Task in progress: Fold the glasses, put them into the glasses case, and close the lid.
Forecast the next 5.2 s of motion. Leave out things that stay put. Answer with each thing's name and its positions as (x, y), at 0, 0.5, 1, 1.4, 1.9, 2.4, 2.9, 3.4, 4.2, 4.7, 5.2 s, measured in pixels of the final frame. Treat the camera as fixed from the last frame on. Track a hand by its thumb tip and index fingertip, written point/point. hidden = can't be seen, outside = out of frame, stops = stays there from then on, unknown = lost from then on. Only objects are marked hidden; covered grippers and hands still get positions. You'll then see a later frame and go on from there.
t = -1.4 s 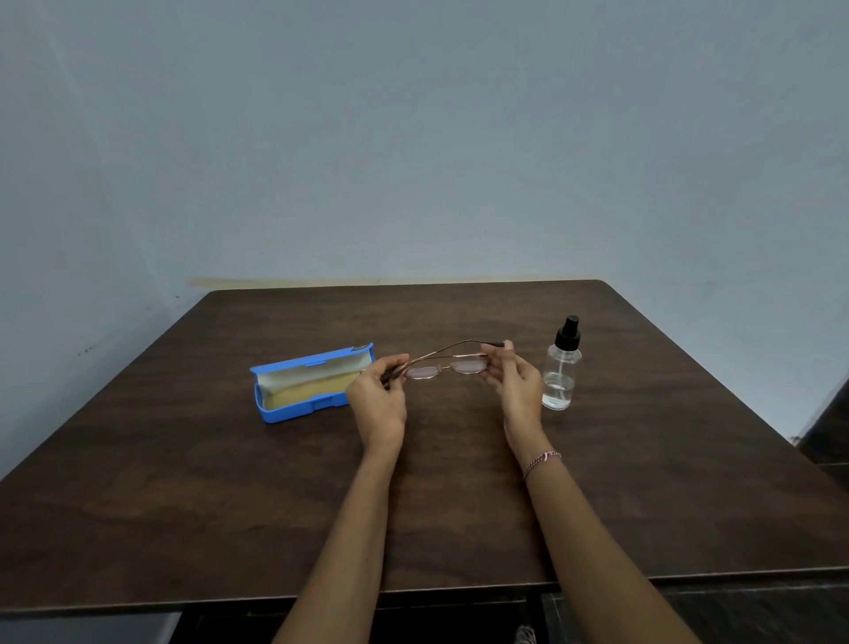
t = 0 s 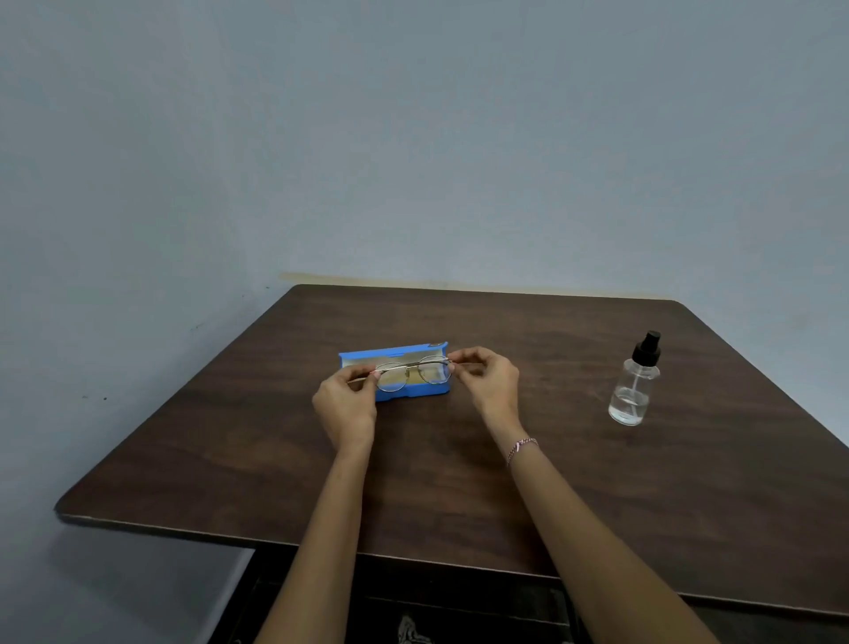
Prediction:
thin metal-framed glasses: (413, 370) (397, 364) (398, 375) (397, 382) (395, 379) (395, 379) hidden hidden hidden hidden hidden
left hand: (375, 370)/(369, 363) (361, 367)/(357, 359) (355, 375)/(356, 370) (355, 380)/(352, 375) (348, 363)/(336, 350) (372, 364)/(367, 345) (380, 370)/(370, 356) (384, 372)/(368, 350) (386, 383)/(365, 357) stops
right hand: (450, 365)/(451, 359) (436, 364)/(432, 358) (431, 371)/(431, 355) (430, 370)/(428, 359) (449, 333)/(453, 340) (410, 366)/(417, 334) (419, 365)/(420, 350) (427, 361)/(424, 349) (428, 372)/(443, 345) stops

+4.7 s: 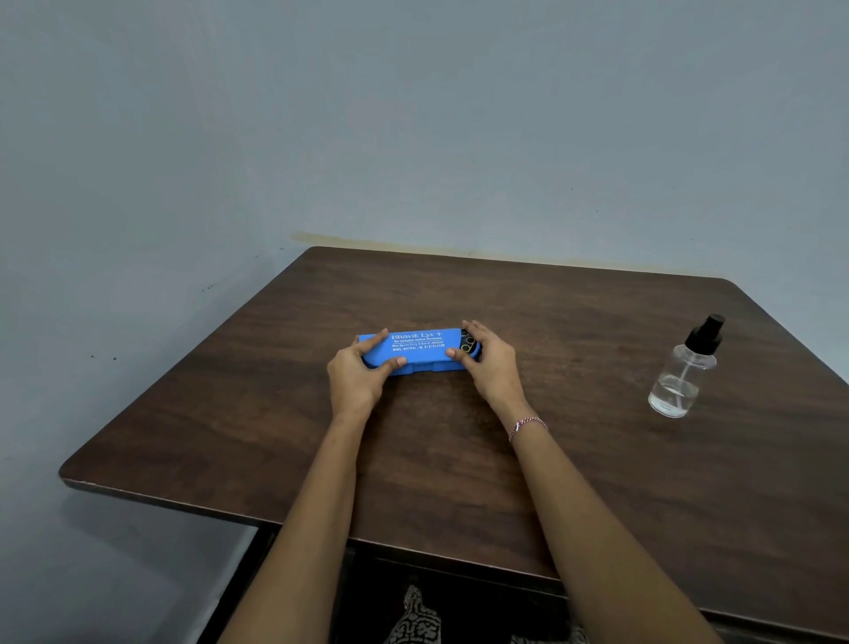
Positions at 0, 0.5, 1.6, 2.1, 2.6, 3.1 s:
blue glasses case: (418, 351) (420, 352) (497, 356) stops
clear spray bottle with black nozzle: (685, 370) (685, 370) (685, 370) (685, 371) (686, 372) (632, 343)
left hand: (404, 356)/(382, 329) (406, 361)/(383, 330) (468, 339)/(449, 311) (612, 306)/(599, 280) (672, 382)/(654, 356) (620, 351)/(608, 334)
right hand: (448, 349)/(467, 320) (449, 354)/(469, 322) (537, 347)/(562, 319) (702, 307)/(714, 267) (705, 387)/(723, 358) (641, 362)/(652, 338)

